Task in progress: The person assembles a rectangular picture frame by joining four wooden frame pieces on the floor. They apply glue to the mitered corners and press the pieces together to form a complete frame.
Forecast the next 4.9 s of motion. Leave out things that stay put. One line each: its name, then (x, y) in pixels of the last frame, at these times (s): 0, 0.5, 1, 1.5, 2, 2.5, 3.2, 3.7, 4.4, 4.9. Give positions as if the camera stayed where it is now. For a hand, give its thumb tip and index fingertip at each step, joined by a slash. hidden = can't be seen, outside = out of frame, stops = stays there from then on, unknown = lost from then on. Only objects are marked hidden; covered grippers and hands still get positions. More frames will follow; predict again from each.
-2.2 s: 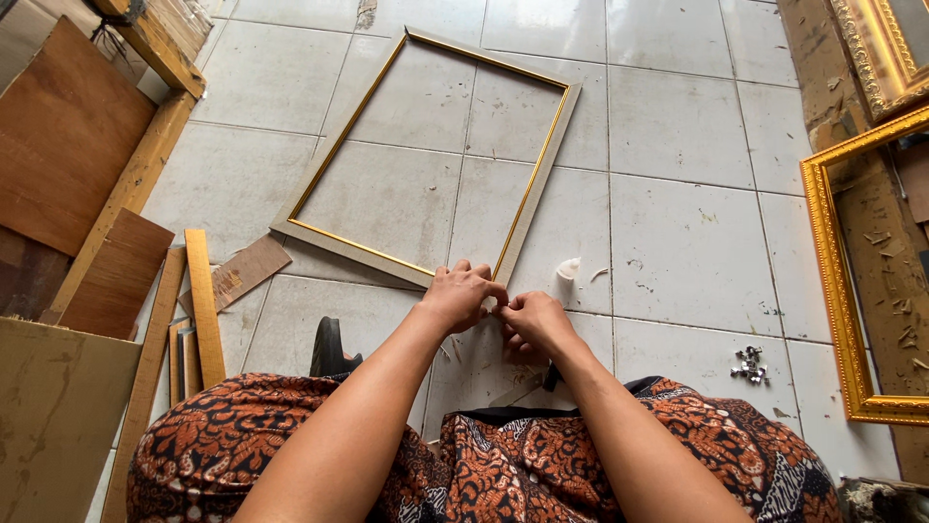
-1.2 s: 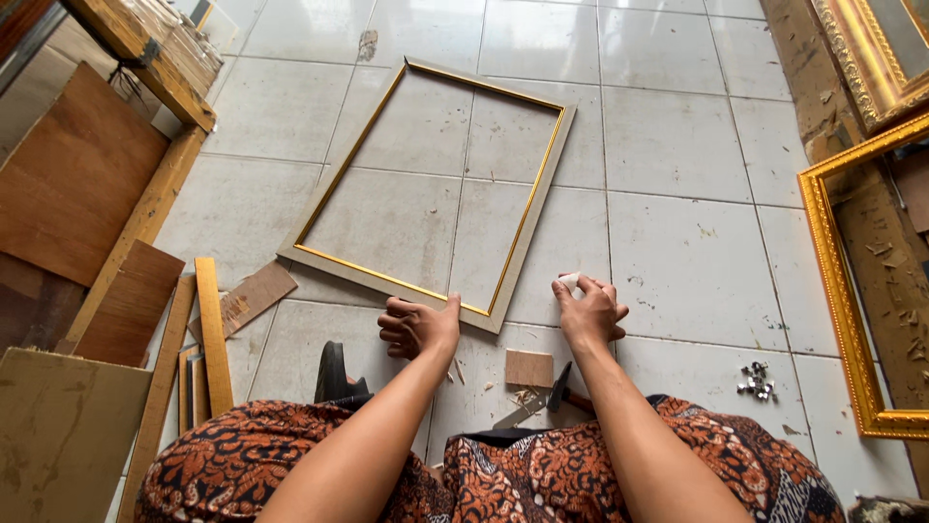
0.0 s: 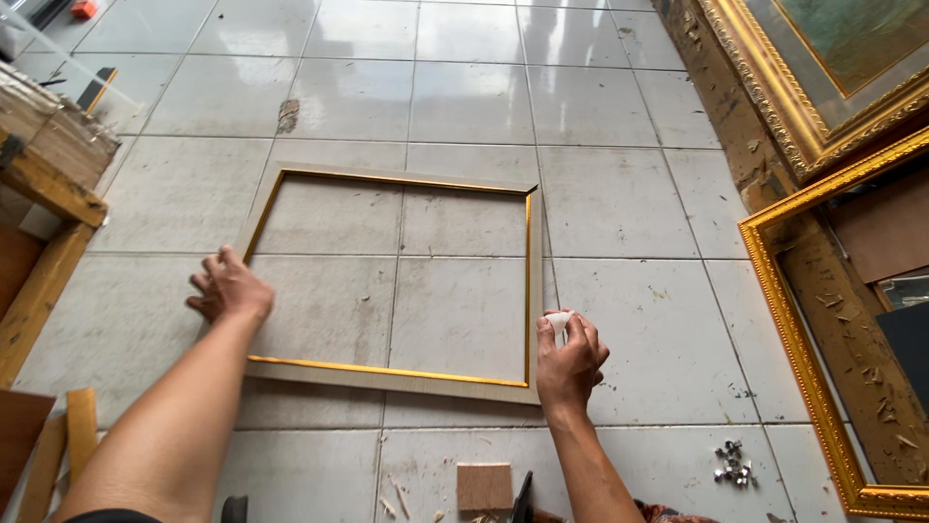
grey picture frame with gold trim: (392, 280) (377, 283) (355, 271) (312, 301) (292, 333) (294, 311) (314, 301) stops
small white glue bottle: (557, 324) (565, 297) (565, 296) (504, 334) (500, 394) (491, 397) stops
left hand: (258, 284)/(228, 255) (549, 219)/(516, 172) (541, 234)/(528, 201) (454, 399)/(486, 360) (417, 462)/(423, 414) (412, 446)/(413, 400) (410, 449)/(418, 428) (413, 443)/(416, 426) (418, 443)/(417, 426) (419, 440)/(438, 415)
right hand: (543, 321)/(547, 319) (552, 299)/(551, 294) (552, 301)/(549, 298) (493, 337)/(500, 330) (492, 397)/(502, 367) (453, 406)/(460, 416) (434, 425)/(444, 438) (434, 423)/(444, 442) (433, 419)/(441, 441) (434, 437)/(449, 444)

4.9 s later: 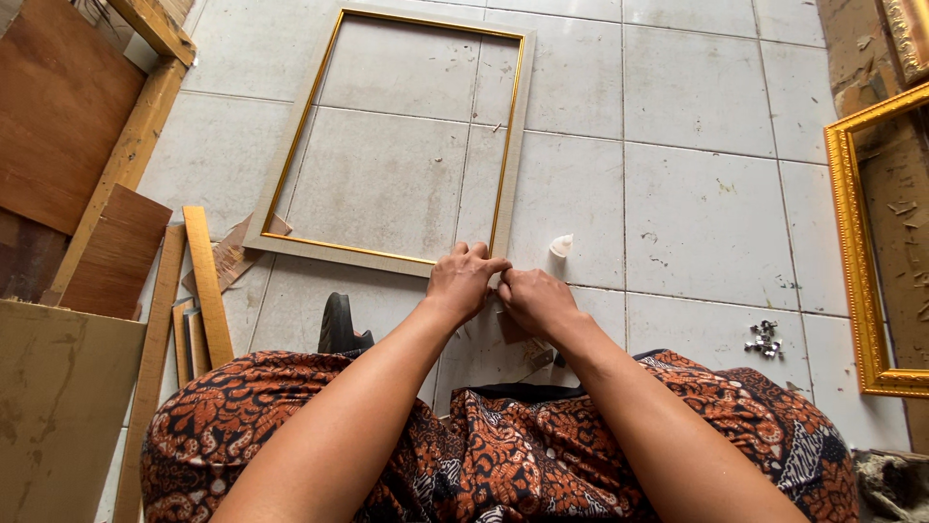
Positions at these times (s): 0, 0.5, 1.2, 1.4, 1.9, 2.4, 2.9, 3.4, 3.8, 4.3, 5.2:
small white glue bottle: (560, 250) (560, 250) (519, 301) (519, 301) (520, 300) (521, 299) (543, 275) (575, 240) stops
right hand: (501, 282)/(511, 293) (560, 266)/(596, 226) (522, 310)/(528, 308) (521, 310)/(527, 311) (520, 310)/(527, 310) (520, 307)/(529, 312) (548, 283)/(546, 276) (564, 251)/(576, 230) (495, 283)/(514, 283) (523, 264)/(523, 277) (510, 282)/(508, 291)

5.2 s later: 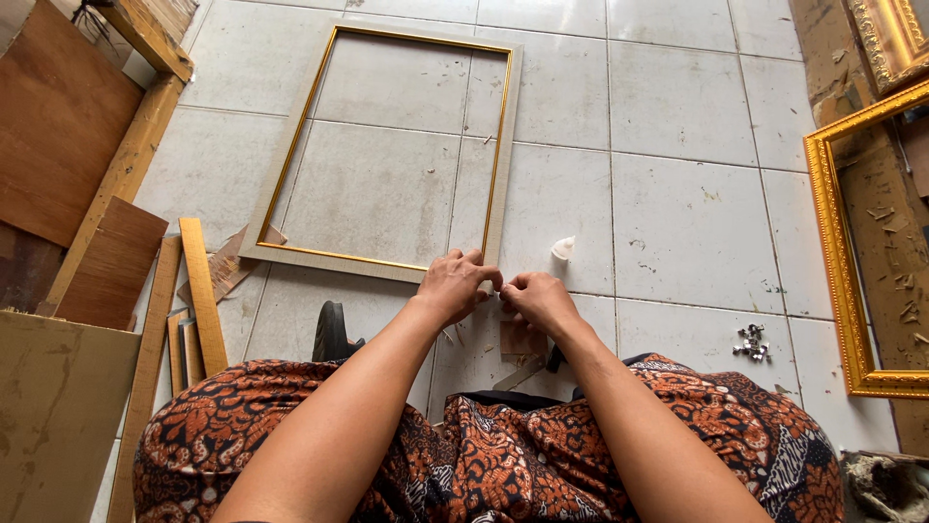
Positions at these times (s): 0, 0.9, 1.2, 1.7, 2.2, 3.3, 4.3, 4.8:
grey picture frame with gold trim: (393, 153) (393, 153) (394, 153) (392, 153) (400, 148) (426, 142) (404, 158) (407, 154)
small white glue bottle: (562, 251) (562, 251) (562, 251) (562, 251) (597, 238) stops
left hand: (486, 295)/(494, 287) (488, 296)/(495, 290) (481, 303)/(483, 257) (490, 240)/(469, 239) (510, 233)/(488, 219) (535, 223)/(519, 214) (477, 306)/(468, 285) (484, 297)/(475, 279)
right hand: (503, 290)/(501, 298) (504, 299)/(509, 303) (506, 297)/(510, 303) (564, 265)/(603, 245) (583, 238)/(592, 236) (584, 243)/(596, 237) (499, 271)/(506, 278) (498, 267)/(505, 285)

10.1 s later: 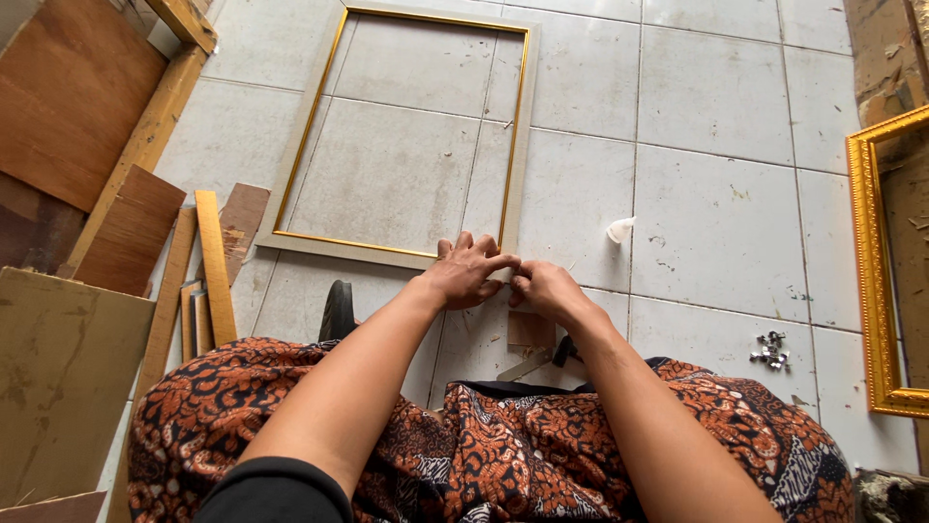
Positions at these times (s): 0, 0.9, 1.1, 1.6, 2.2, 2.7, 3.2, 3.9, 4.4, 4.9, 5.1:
small white glue bottle: (620, 230) (553, 269) (530, 294) (527, 289) (525, 288) (525, 287) (527, 286) (599, 240) (606, 227) stops
right hand: (508, 282)/(511, 287) (539, 278)/(538, 266) (532, 306)/(530, 297) (527, 302)/(531, 294) (525, 299)/(528, 296) (521, 297)/(527, 292) (524, 298)/(527, 294) (592, 255)/(618, 233) (509, 266)/(538, 264) (522, 296)/(540, 269) (507, 277)/(535, 263)

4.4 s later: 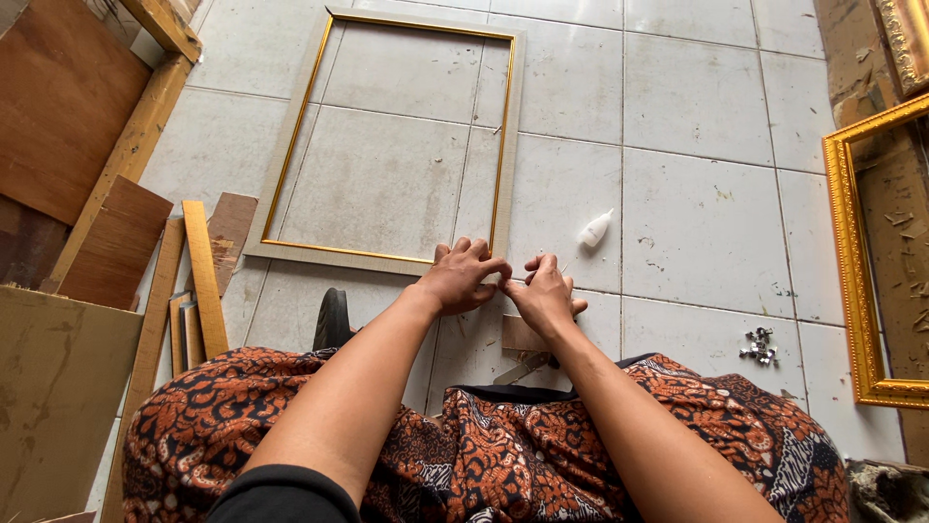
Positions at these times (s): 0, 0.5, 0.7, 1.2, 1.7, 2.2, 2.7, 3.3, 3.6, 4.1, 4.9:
grey picture frame with gold trim: (395, 142) (394, 142) (394, 142) (409, 130) (409, 132) (410, 132) (422, 114) (450, 127) (445, 165) (446, 177) (415, 135)
small white glue bottle: (595, 231) (595, 231) (595, 231) (595, 231) (595, 231) (590, 221) (623, 186) (643, 166) (637, 161) (636, 152) (629, 160)
left hand: (495, 288)/(503, 274) (495, 289)/(502, 275) (494, 289)/(500, 274) (498, 277)/(501, 271) (486, 223)/(485, 260) (446, 248)/(396, 267) (437, 231)/(380, 228) (361, 207)/(322, 179) (310, 210)/(288, 169) (450, 121)/(423, 80) (597, 126)/(587, 86)
right hand: (502, 270)/(530, 268) (516, 299)/(533, 272) (501, 281)/(527, 266) (539, 254)/(552, 249) (576, 225)/(558, 252) (576, 232)/(598, 237) (610, 188)/(617, 201) (628, 167)/(643, 175) (624, 164)/(641, 168) (621, 155)/(635, 161) (616, 164)/(623, 173)

